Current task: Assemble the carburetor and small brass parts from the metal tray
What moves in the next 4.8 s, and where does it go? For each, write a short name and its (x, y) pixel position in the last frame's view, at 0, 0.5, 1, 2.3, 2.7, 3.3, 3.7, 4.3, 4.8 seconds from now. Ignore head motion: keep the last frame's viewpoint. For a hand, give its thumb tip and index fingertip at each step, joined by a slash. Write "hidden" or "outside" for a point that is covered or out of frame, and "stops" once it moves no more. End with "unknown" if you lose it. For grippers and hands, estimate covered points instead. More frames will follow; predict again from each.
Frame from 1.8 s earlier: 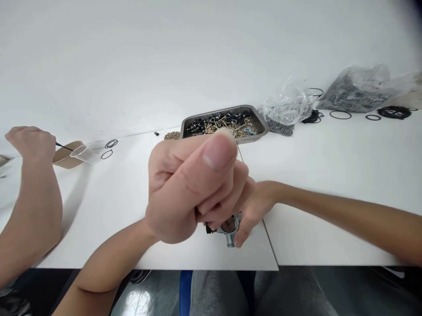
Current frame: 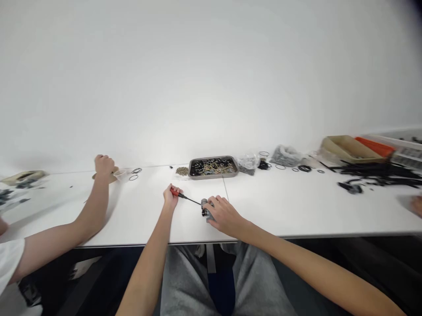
red-handled screwdriver: (182, 196) (181, 199) (180, 202) (199, 192) (208, 197) (209, 196) (210, 197) stops
left hand: (173, 184)/(172, 189) (173, 187)/(171, 191) (168, 186)/(165, 195) (194, 160)/(190, 178) (209, 162)/(208, 177) (212, 165)/(209, 177) (215, 167)/(211, 179) (225, 170)/(221, 176) (219, 166)/(217, 168)

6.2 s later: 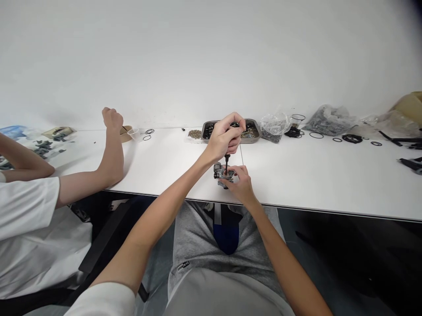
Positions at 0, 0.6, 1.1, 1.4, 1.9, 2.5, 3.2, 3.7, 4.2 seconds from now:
red-handled screwdriver: (228, 156) (226, 155) (226, 155) (227, 155) (227, 155) (237, 154) (231, 154) (232, 156) (232, 157)
left hand: (246, 128)/(243, 129) (243, 129)/(239, 130) (241, 131)/(239, 131) (241, 131)/(238, 131) (242, 133)/(239, 131) (254, 141)/(252, 138) (246, 116)/(241, 129) (245, 119)/(241, 135) (249, 123)/(239, 138)

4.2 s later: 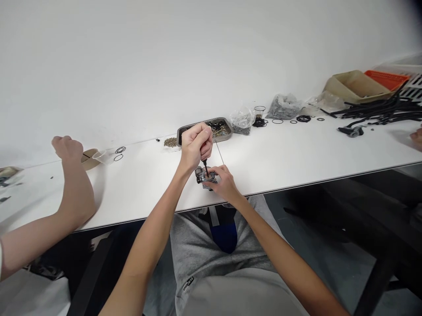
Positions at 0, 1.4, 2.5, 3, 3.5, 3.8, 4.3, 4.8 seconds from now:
red-handled screwdriver: (204, 162) (202, 155) (215, 157) (176, 158) (184, 160) stops
gray metal carburetor: (207, 177) (206, 177) (205, 178) (207, 178) (211, 170) (269, 143) (315, 130) (316, 124)
left hand: (211, 125)/(207, 140) (207, 124)/(200, 139) (232, 127)/(222, 139) (166, 154)/(162, 150) (178, 158)/(178, 159) (178, 158)/(178, 159) (177, 157)/(178, 159) (182, 162)/(179, 160)
right hand: (204, 182)/(205, 173) (204, 183)/(205, 173) (202, 184)/(204, 173) (206, 184)/(203, 171) (215, 175)/(211, 167) (268, 146)/(271, 139) (314, 127)/(322, 126) (311, 123)/(320, 118)

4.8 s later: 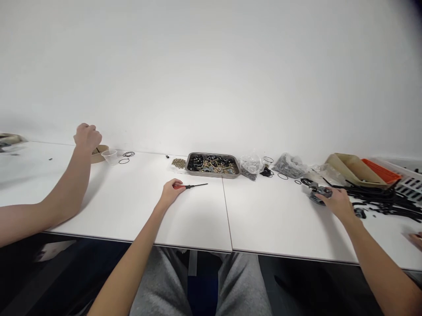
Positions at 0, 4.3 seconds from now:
red-handled screwdriver: (189, 186) (180, 192)

